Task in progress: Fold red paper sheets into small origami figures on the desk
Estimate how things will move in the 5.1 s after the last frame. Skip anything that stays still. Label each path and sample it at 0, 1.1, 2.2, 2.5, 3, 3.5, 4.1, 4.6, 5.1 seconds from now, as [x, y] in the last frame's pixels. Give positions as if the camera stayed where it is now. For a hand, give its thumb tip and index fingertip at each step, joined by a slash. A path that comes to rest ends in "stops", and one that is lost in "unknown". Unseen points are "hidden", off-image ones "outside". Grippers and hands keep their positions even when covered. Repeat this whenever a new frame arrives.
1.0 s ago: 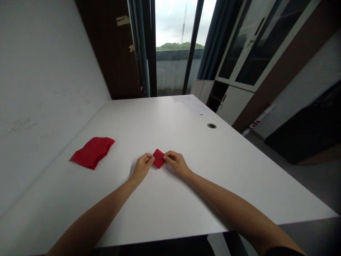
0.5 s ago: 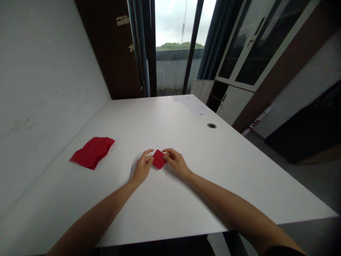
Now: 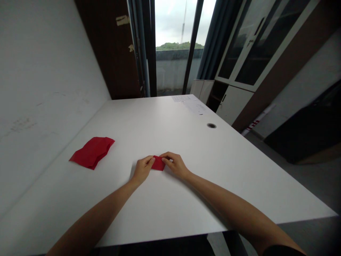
red paper sheet: [158, 163] [158, 163] [160, 159] [157, 158] [157, 159] [158, 157] [161, 157] [160, 156] [155, 160]
left hand: [155, 159]/[157, 161] [154, 157]/[155, 160] [155, 158]/[155, 155] [157, 162]/[157, 152] [158, 160]/[158, 153] [154, 156]/[158, 154] [157, 159]/[159, 161] [156, 158]/[158, 161] [153, 156]/[155, 159]
right hand: [164, 159]/[160, 159] [164, 156]/[165, 159] [162, 161]/[161, 161] [162, 160]/[160, 162] [162, 159]/[165, 159] [163, 158]/[165, 162] [161, 158]/[165, 163] [164, 155]/[170, 162] [163, 158]/[169, 164]

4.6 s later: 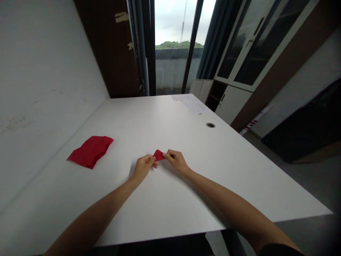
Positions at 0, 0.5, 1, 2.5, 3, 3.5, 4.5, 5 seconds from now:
red paper sheet: [159, 155] [154, 159] [152, 159] [159, 158] [158, 160] [158, 162] [157, 164] [155, 160]
left hand: [155, 157]/[157, 160] [152, 155]/[154, 158] [150, 154]/[152, 157] [157, 161]/[156, 156] [156, 159]/[156, 154] [157, 160]/[158, 160] [155, 162]/[156, 163] [148, 155]/[148, 154]
right hand: [163, 154]/[169, 161] [162, 157]/[168, 163] [160, 163]/[161, 163] [163, 158]/[163, 157] [162, 158]/[163, 159] [160, 161]/[161, 161] [161, 163]/[161, 164] [166, 160]/[165, 161]

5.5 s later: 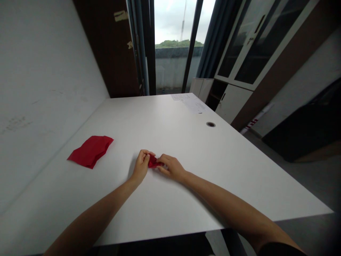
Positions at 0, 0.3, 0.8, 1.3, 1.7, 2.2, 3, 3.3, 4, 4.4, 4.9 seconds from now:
red paper sheet: [153, 161] [152, 159] [154, 156] [156, 159] [157, 163] [158, 163] [158, 162] [159, 160] [171, 137] [184, 136] [207, 133]
red paper sheet: [91, 151] [91, 151] [91, 151] [91, 151] [91, 151] [91, 151] [91, 151] [91, 151] [91, 151] [90, 149] [84, 149]
left hand: [150, 154]/[150, 155] [146, 152]/[146, 152] [146, 153]/[145, 153] [153, 158]/[154, 157] [157, 164]/[156, 164] [155, 164]/[153, 166] [154, 164]/[150, 166] [153, 161]/[151, 168] [133, 147]/[134, 150] [105, 147]/[98, 140] [98, 148]/[94, 146]
right hand: [159, 168]/[156, 163] [158, 166]/[159, 167] [163, 158]/[165, 160] [161, 161]/[160, 156] [160, 163]/[163, 165] [160, 163]/[164, 164] [163, 162]/[164, 163] [165, 158]/[167, 160] [180, 142]/[179, 147] [190, 138]/[191, 143] [213, 136]/[213, 137]

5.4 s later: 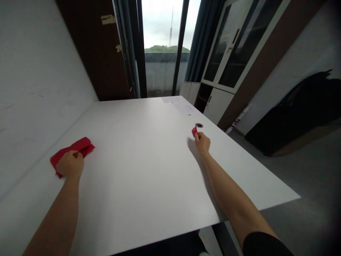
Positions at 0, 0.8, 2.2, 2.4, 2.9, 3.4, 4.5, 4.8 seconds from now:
red paper sheet: [74, 154] [141, 155] [142, 152] [143, 151] [148, 158] [147, 156] [154, 154] [152, 153]
left hand: [80, 153]/[76, 152] [146, 169]/[149, 166] unknown
right hand: [197, 135]/[196, 134] [160, 159]/[155, 147] [161, 151]/[159, 147] [163, 149]/[161, 147] [165, 145]/[164, 147] [161, 149]/[162, 141] [160, 150]/[159, 149] [159, 149]/[158, 148]

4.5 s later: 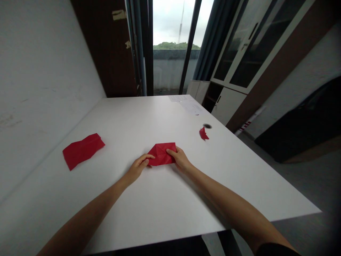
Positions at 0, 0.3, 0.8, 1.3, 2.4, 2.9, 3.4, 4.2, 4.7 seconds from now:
red paper sheet: [162, 154] [160, 153] [157, 155] [154, 153] [157, 161] [160, 163] [157, 165] [153, 164] [156, 159]
left hand: [150, 161]/[154, 158] [148, 159]/[152, 155] [147, 159]/[150, 152] [150, 158]/[153, 157] [152, 162]/[155, 163] [153, 163]/[154, 156] [155, 167]/[153, 150] [148, 163]/[150, 158] [150, 165]/[152, 157]
right hand: [167, 150]/[166, 149] [167, 149]/[165, 148] [162, 158]/[158, 156] [159, 161]/[158, 159] [161, 159]/[159, 160] [159, 163]/[159, 164] [162, 164]/[159, 161] [163, 167]/[157, 163] [166, 159]/[162, 155]

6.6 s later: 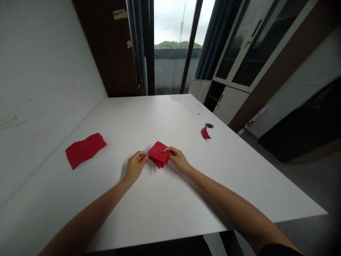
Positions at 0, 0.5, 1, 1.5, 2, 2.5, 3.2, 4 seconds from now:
red paper sheet: [159, 154] [158, 157] [157, 156] [158, 160] [155, 170] [155, 166] [159, 157] [153, 158]
left hand: [149, 157]/[148, 155] [149, 157]/[151, 155] [148, 157]/[145, 158] [153, 161]/[152, 153] [152, 159]/[150, 166] [149, 156]/[149, 162] [150, 157]/[151, 157] [152, 157]/[156, 155]
right hand: [166, 156]/[164, 152] [165, 156]/[164, 154] [167, 152]/[168, 156] [166, 155]/[166, 153] [160, 161]/[159, 155] [164, 153]/[165, 160] [161, 159]/[159, 160] [160, 159]/[164, 156]

